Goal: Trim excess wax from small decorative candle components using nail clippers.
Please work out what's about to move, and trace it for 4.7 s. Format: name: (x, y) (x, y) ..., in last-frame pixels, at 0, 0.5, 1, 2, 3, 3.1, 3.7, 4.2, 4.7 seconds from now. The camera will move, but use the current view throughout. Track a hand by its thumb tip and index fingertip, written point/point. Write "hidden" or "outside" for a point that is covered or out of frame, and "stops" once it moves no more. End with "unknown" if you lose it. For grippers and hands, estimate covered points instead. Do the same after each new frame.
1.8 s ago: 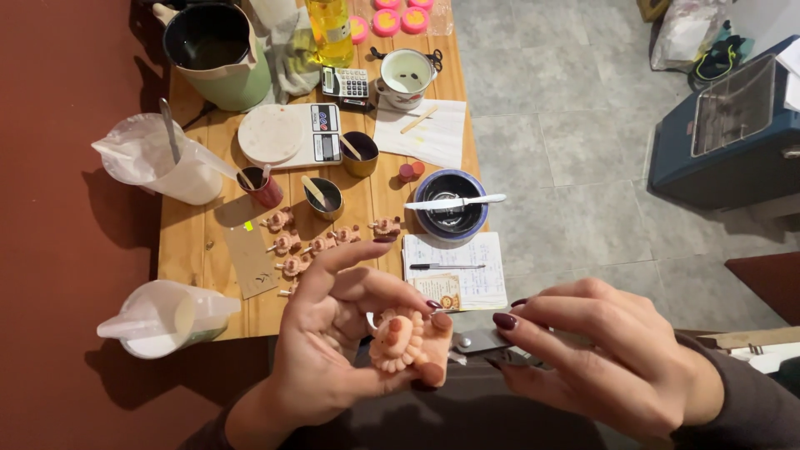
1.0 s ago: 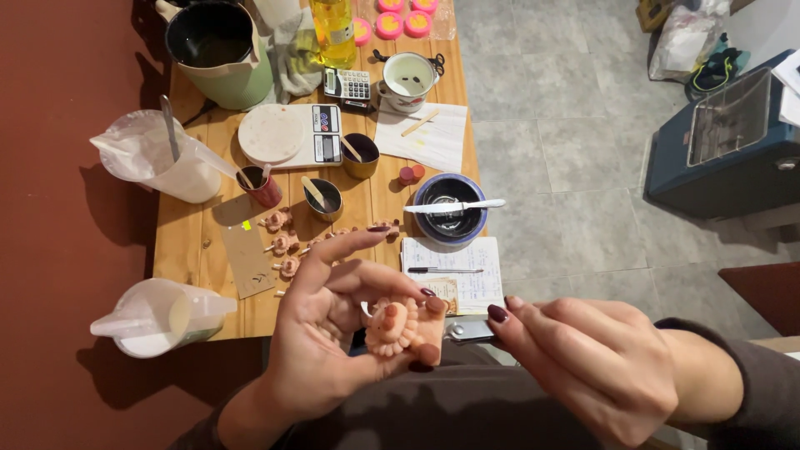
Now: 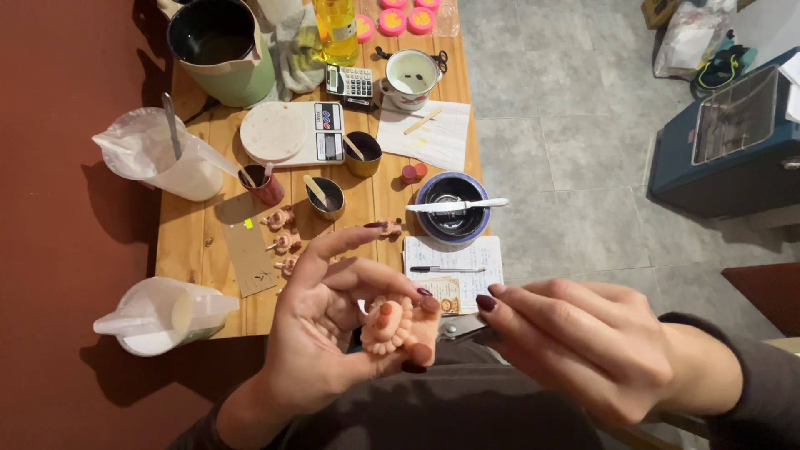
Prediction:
peach lion-shaped candle: (400, 328) (399, 325) (394, 317) (365, 277) stops
silver nail clippers: (468, 326) (467, 326) (487, 304) (486, 243) (473, 234) (474, 232) (496, 229) (482, 273) (472, 274)
stack of printed lion cards: (441, 292) (441, 292) (441, 292) (441, 292) (441, 292) (441, 292) (441, 292) (441, 292) (436, 308)
left hand: (413, 356)/(377, 227) (411, 354)/(377, 225) (407, 347)/(373, 222) (369, 282)/(378, 258) (458, 236)/(455, 233) (457, 233)/(453, 230) (458, 231)/(456, 223) (409, 299)/(398, 287) (403, 334)/(402, 310)
right hand: (501, 318)/(503, 296) (501, 314)/(501, 300) (517, 298)/(517, 270) (486, 251)/(493, 245) (482, 240)/(487, 222) (483, 239)/(488, 223) (493, 239)/(503, 222) (483, 280)/(486, 262) (477, 316)/(473, 307)

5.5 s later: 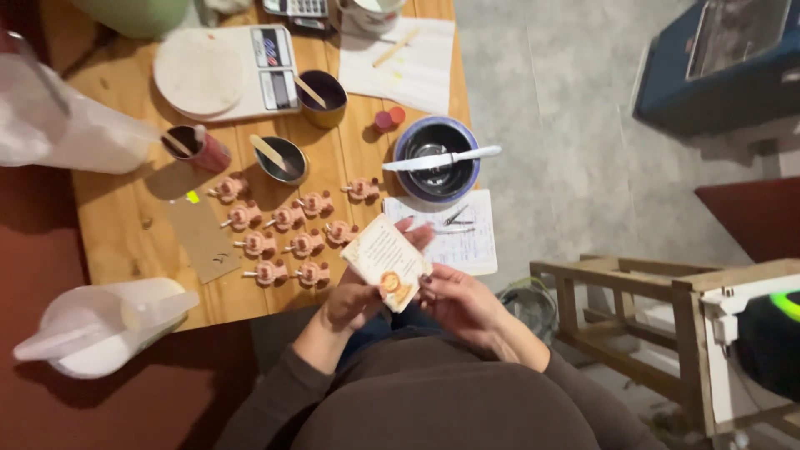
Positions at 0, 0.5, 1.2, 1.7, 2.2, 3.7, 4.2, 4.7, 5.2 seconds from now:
peach lion-shaped candle: (340, 233) (340, 233) (340, 233) (340, 233) (340, 233) (343, 235) (342, 238) (339, 235) (369, 221)
stack of printed lion cards: (386, 261) (384, 294) (423, 257) stops
left hand: (390, 292)/(408, 220) (369, 338)/(422, 279) (312, 261)/(322, 253) (334, 230)/(359, 205) (306, 331)/(313, 322) (287, 327)/(296, 319) (320, 255)/(345, 239) (335, 248)/(344, 231) (383, 232)/(361, 210)
right hand: (431, 280)/(416, 269) (391, 354)/(378, 263) (424, 289)/(423, 232) (359, 228)/(343, 191) (579, 253)/(562, 237) (350, 252)/(350, 225) (349, 252)/(355, 233) (423, 191)/(423, 174) outside

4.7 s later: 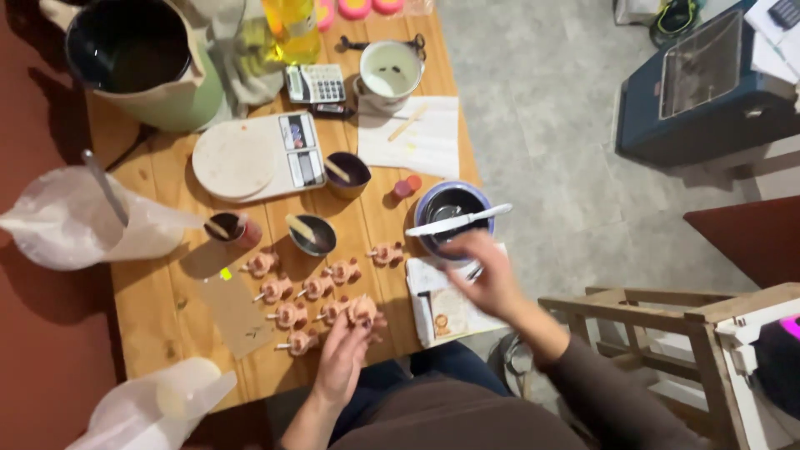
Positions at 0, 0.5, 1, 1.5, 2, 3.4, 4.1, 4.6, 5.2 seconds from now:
peach lion-shaped candle: (364, 312) (390, 288) (436, 220) (477, 216) (534, 240) hidden hidden hidden (424, 286)
black wick trimmer scissors: (385, 42) (398, 44) (435, 20) (621, 222) (624, 284) (603, 271) (603, 273) (589, 280) (537, 259)
left hand: (362, 327)/(368, 307) (402, 300)/(378, 280) (452, 237)/(425, 206) (469, 229)/(465, 201) (521, 257)/(527, 232) (513, 261)/(527, 232) (518, 259)/(531, 234) (507, 255)/(513, 232) (444, 296)/(419, 267)
right hand: (447, 266)/(446, 251) (434, 64)/(425, 43) (444, 42)/(449, 36) (657, 249)/(593, 270) (643, 348)/(591, 328) (618, 338)/(582, 327) (622, 340)/(593, 337) (598, 342)/(589, 341) (568, 287)/(552, 295)

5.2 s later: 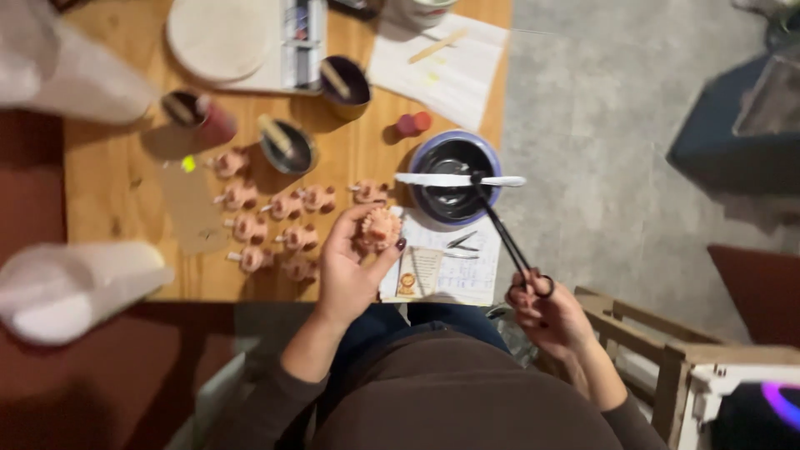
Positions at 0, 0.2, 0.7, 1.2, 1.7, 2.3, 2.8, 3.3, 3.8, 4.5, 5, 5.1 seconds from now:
peach lion-shaped candle: (379, 230) (361, 263) (347, 265) (348, 258) stops
peach lion-shaped candle: (299, 267) (299, 267) (299, 267) (299, 267) (293, 276) (395, 239) (450, 237) (449, 240) (447, 241) (451, 242) (450, 227) (449, 225)
black wick trimmer scissors: (509, 240) (510, 234) (492, 229) (496, 220) (496, 223) (519, 268) (535, 287) (519, 285) (516, 284) (514, 285) (513, 270) (517, 261)
left hand: (396, 248)/(379, 207) (379, 261)/(354, 248) (360, 258)/(338, 255) (321, 266)/(268, 288) (307, 271)/(271, 283) (413, 257)/(388, 208) (465, 251)/(472, 208) (463, 253)/(470, 210) (457, 253)/(466, 208) (459, 252)/(467, 208) (456, 237)/(468, 197) (455, 238)/(465, 196)
right hand: (540, 280)/(521, 282) (548, 267)/(526, 279) (533, 253)/(522, 266) (540, 244)/(523, 259) (541, 248)/(523, 264) (561, 321)/(567, 276) (564, 350)/(588, 300) (560, 343)/(552, 310) (556, 340)/(547, 299) (548, 340)/(542, 314) (545, 316)/(542, 309) (549, 303)/(542, 295)

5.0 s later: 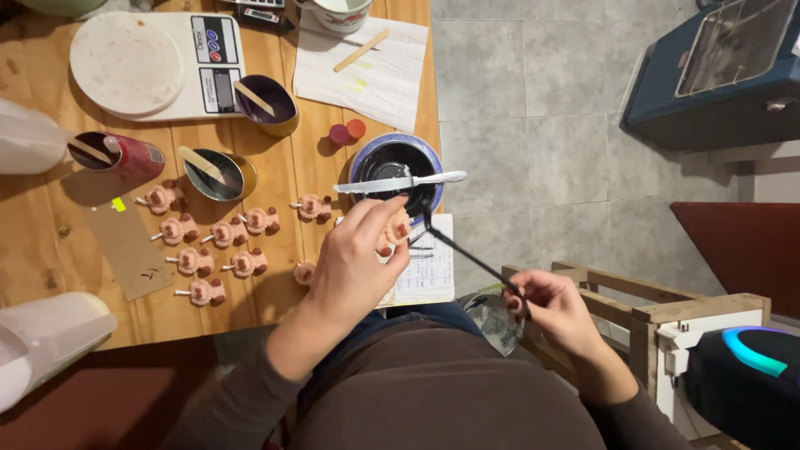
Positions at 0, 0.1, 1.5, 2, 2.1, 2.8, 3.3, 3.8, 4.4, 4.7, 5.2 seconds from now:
peach lion-shaped candle: (394, 231) (392, 230) (279, 293) stops
peach lion-shaped candle: (206, 292) (206, 292) (206, 292) (214, 281) (213, 282) (405, 268) (426, 258) (406, 251) (400, 244) (363, 240) (213, 290)
black wick trimmer scissors: (475, 260) (478, 250) (460, 238) (457, 240) (460, 239) (509, 267) (511, 269) (493, 261) (480, 256) (489, 230) (454, 231)
left hand: (400, 241)/(404, 199) (399, 242)/(401, 198) (272, 289)/(249, 301) (236, 275)/(195, 289) (233, 276)/(193, 289) (396, 294)/(422, 229) (413, 280)/(451, 224) (397, 273)/(429, 222) (388, 266)/(421, 212) (366, 275)/(374, 211) (240, 287)/(197, 285)
right hand: (511, 303)/(508, 295) (513, 289)/(507, 282) (497, 263)/(488, 266) (495, 265)/(486, 269) (498, 266)/(487, 270) (564, 304)/(530, 287) (572, 301)/(539, 286) (553, 287)/(523, 281) (527, 281)/(520, 280) (531, 259)/(513, 257) (494, 256)/(484, 257)

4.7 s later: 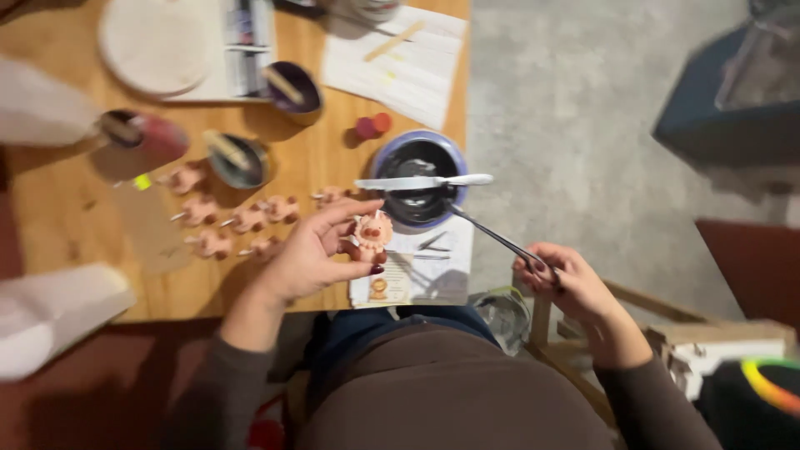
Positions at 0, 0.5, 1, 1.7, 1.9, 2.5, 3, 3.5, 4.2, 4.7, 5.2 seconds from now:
peach lion-shaped candle: (370, 236) (218, 273) stops
peach lion-shaped candle: (212, 244) (212, 244) (212, 244) (212, 236) (292, 257) (424, 251) (424, 255) (422, 257) (420, 252) (395, 213) (342, 294)
black wick trimmer scissors: (499, 238) (463, 235) (468, 240) (484, 251) (483, 262) (516, 273) (511, 273) (508, 274) (506, 272) (494, 220) (486, 227)
left hand: (370, 272)/(384, 209) (245, 272)/(203, 266) (242, 254)/(185, 247) (242, 246)/(169, 229) (288, 272)/(242, 204) (405, 266)/(446, 210) (402, 268)/(446, 219) (400, 267)/(441, 235) (397, 264)/(438, 232) (381, 226)/(409, 180) (358, 312)/(342, 268)
right hand: (540, 270)/(521, 267) (502, 265)/(492, 264) (509, 271)/(494, 270) (525, 285)/(509, 280) (530, 307)/(512, 283) (573, 313)/(553, 286) (570, 308)/(549, 282) (570, 308)/(549, 285) (570, 301)/(543, 289) (532, 244)/(516, 255) (508, 252)/(492, 256)

